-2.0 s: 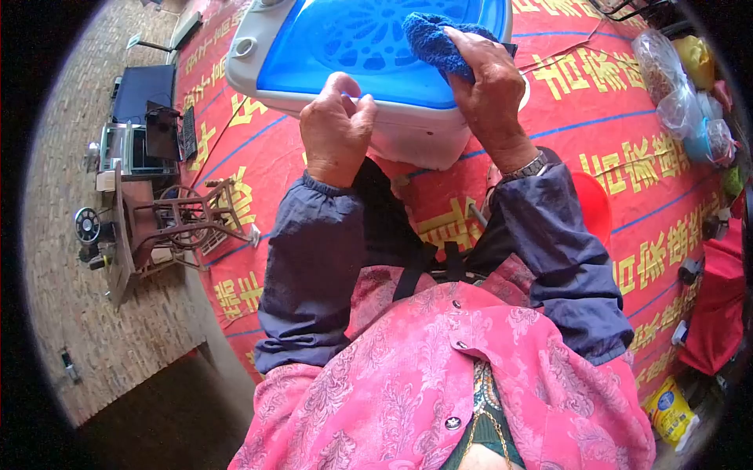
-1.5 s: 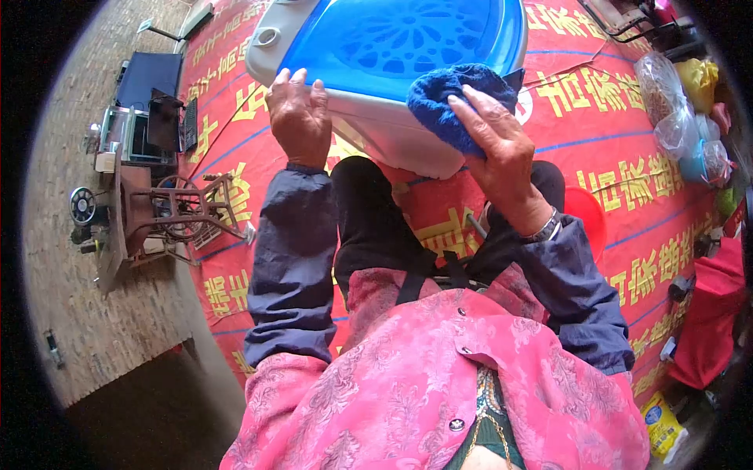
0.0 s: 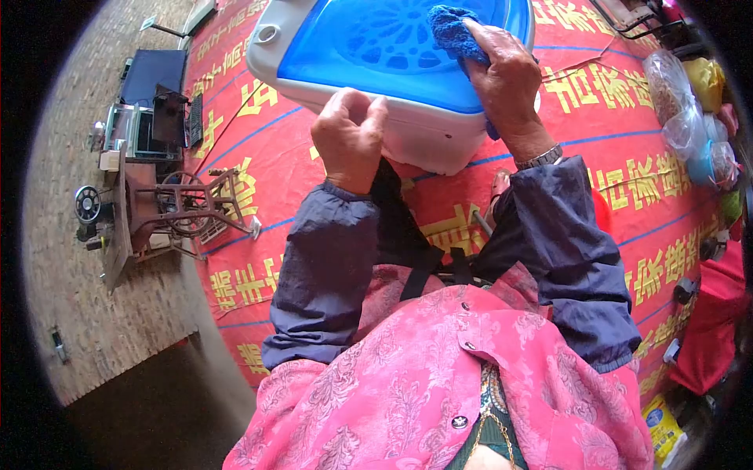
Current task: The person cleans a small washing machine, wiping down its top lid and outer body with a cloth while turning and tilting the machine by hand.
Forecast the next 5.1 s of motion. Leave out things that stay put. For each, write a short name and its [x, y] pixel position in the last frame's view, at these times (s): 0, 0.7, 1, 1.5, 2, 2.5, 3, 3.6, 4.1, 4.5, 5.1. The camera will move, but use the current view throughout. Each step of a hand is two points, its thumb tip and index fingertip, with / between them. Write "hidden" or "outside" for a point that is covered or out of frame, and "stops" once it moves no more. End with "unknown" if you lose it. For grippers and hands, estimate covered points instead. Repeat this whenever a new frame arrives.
blue cleaning cloth: [456, 35] [459, 36] [459, 36] [459, 35] [458, 36] [459, 36] [459, 36] [459, 35] [460, 35] [451, 100] [379, 87]
left hand: [383, 101]/[369, 110] [387, 100]/[370, 108] [382, 95]/[366, 103] [394, 99]/[373, 106] [396, 101]/[371, 99] [387, 97]/[367, 96] [382, 97]/[365, 93] [392, 103]/[368, 95] [370, 105]/[367, 94] [297, 96]/[288, 86] [296, 71]/[254, 63]

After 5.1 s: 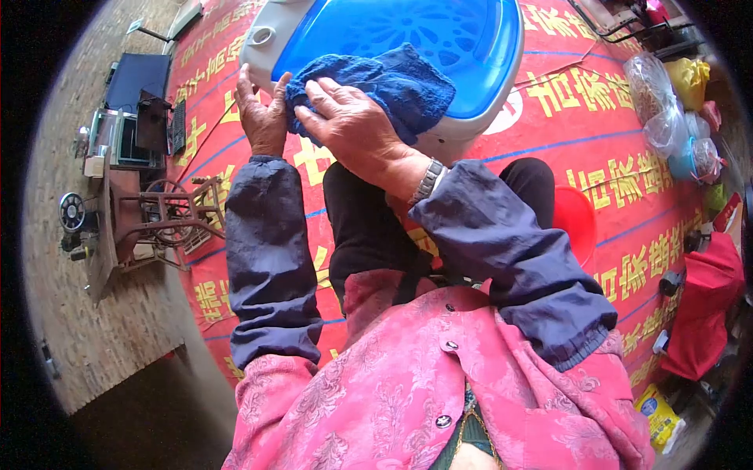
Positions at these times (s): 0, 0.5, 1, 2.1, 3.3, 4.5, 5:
small white washing machine with blue lid: [388, 68] [387, 80] [357, 71] [307, 70] [375, 48] [379, 28] [383, 19]
blue cleaning cloth: [376, 92] [476, 130] [414, 92] [293, 70] [415, 60] [347, 51] outside
left hand: [290, 75]/[248, 66] [291, 76]/[248, 67] [291, 76]/[247, 68] [265, 261]/[268, 256] [259, 34]/[246, 45] [250, 29]/[250, 40] [251, 26]/[258, 36]
right hand: [318, 129]/[308, 109] [494, 144]/[485, 116] [413, 128]/[384, 91] [298, 89]/[265, 73] [425, 103]/[394, 61] [354, 90]/[321, 71] outside

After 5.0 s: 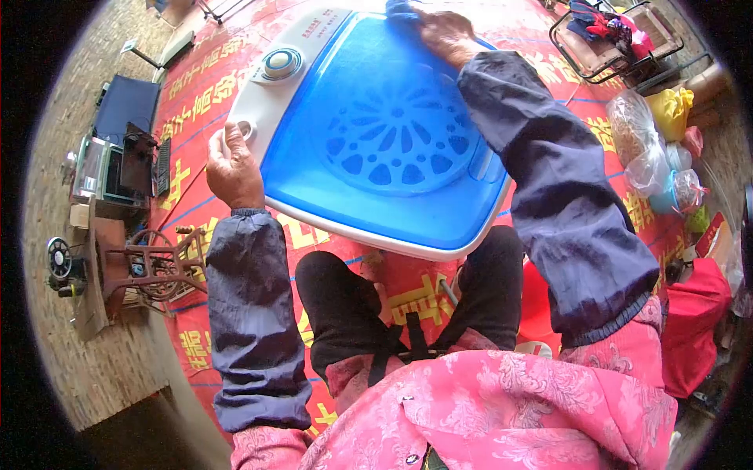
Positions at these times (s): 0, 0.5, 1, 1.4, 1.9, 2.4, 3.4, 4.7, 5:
small white washing machine with blue lid: [376, 135] [380, 157] [398, 158] [395, 147] [404, 137] [406, 144] [402, 165] [408, 169] [405, 172]
blue cleaning cloth: [402, 11] [441, 56] [456, 240] [494, 213] [504, 57] [524, 142] [536, 195] [445, 280] [500, 269]
left hand: [230, 121]/[239, 127] [233, 120]/[235, 127] [244, 121]/[231, 137] [244, 120]/[231, 135] [245, 121]/[231, 134] [248, 119]/[224, 135] [247, 120]/[223, 132] [241, 118]/[219, 132] [247, 120]/[222, 136]
right hand: [419, 19]/[408, 6] [442, 72]/[426, 49] [433, 286]/[438, 251] [495, 249]/[507, 220] [508, 70]/[513, 52] [523, 143]/[526, 134] [527, 202]/[539, 184] [452, 267]/[453, 265] [501, 273]/[499, 268]

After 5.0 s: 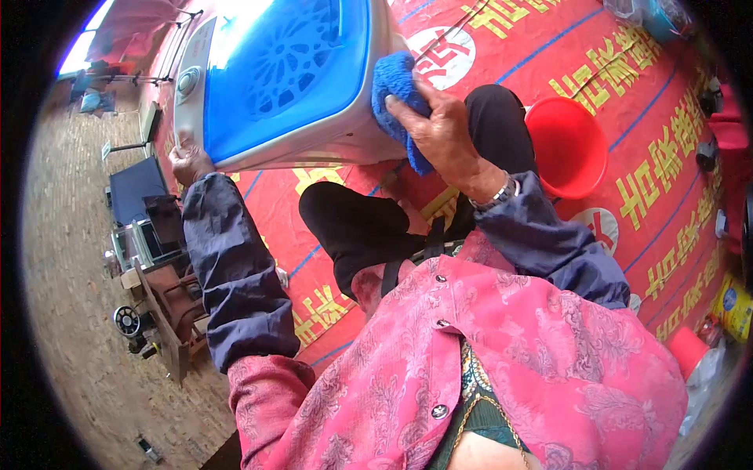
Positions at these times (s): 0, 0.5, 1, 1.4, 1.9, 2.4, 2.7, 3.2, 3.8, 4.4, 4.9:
small white washing machine with blue lid: [300, 82] [302, 84] [293, 83] [298, 69] [313, 50] [339, 35] [341, 27] [334, 20] [359, 24] [355, 17] [320, 37]
blue cleaning cloth: [397, 100] [405, 164] [395, 128] [395, 118] [412, 32] [402, 19] outside [411, 25] outside [425, 61] [407, 42]
left hand: [183, 127]/[181, 148] [184, 128]/[179, 145] [182, 128]/[181, 144] [198, 96]/[175, 104] outside outside outside outside outside outside outside
right hand: [393, 101]/[402, 102] [406, 149]/[409, 149] [403, 82]/[400, 84] [395, 106]/[396, 107] [406, 53]/[407, 41] [401, 39]/[403, 17] outside [408, 33]/[414, 31] outside [421, 65]/[425, 68] [406, 50]/[406, 44]

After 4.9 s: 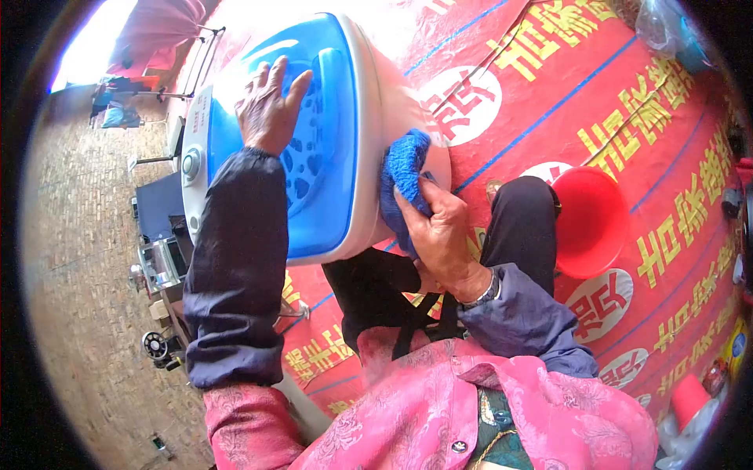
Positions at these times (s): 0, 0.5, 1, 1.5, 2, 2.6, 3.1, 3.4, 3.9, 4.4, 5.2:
small white washing machine with blue lid: [315, 143] [266, 188] [263, 187] [277, 182] [270, 177] [270, 178] [264, 183] [258, 193] [264, 194] stops
blue cleaning cloth: [404, 179] [387, 177] [402, 233] [346, 241] [186, 190] [355, 150] [319, 212] [249, 217] [366, 218] [311, 198] [350, 185]
left hand: [308, 78]/[280, 58] [319, 129]/[288, 101] [395, 139]/[332, 95] [314, 147]/[273, 107] [187, 171]/[193, 154] [192, 185]/[179, 167] [195, 184]/[181, 165] [206, 177]/[180, 156] [211, 173]/[184, 152] [207, 178]/[185, 158] [200, 181]/[183, 161]
right hand: [402, 193]/[403, 180] [381, 168]/[388, 157] [397, 236]/[397, 224] [345, 252]/[346, 242] [190, 220]/[186, 205] [350, 168]/[353, 159] [310, 217]/[323, 217] [244, 232]/[255, 223] [354, 210]/[365, 206] [297, 203]/[311, 196] [324, 180]/[350, 174]

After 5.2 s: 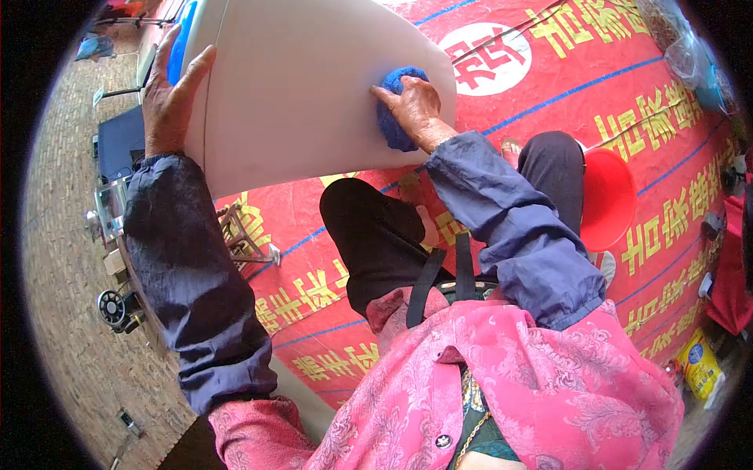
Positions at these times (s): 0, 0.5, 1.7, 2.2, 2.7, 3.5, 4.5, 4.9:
blue cleaning cloth: [400, 103] [403, 105] [417, 89] [386, 82] [353, 81] [385, 46] stops
left hand: [208, 52]/[184, 28] [213, 49]/[188, 24] [180, 72]/[160, 73] [176, 84]/[157, 85] [174, 89]/[157, 88] [178, 79]/[159, 81] [185, 70]/[164, 72] [184, 70]/[163, 74]
right hand: [371, 91]/[399, 91] [379, 92]/[401, 89] [397, 77]/[410, 79] [363, 69]/[378, 69] [330, 76]/[345, 74] [349, 82]/[381, 69] [358, 58]/[381, 49] [355, 56]/[387, 48]

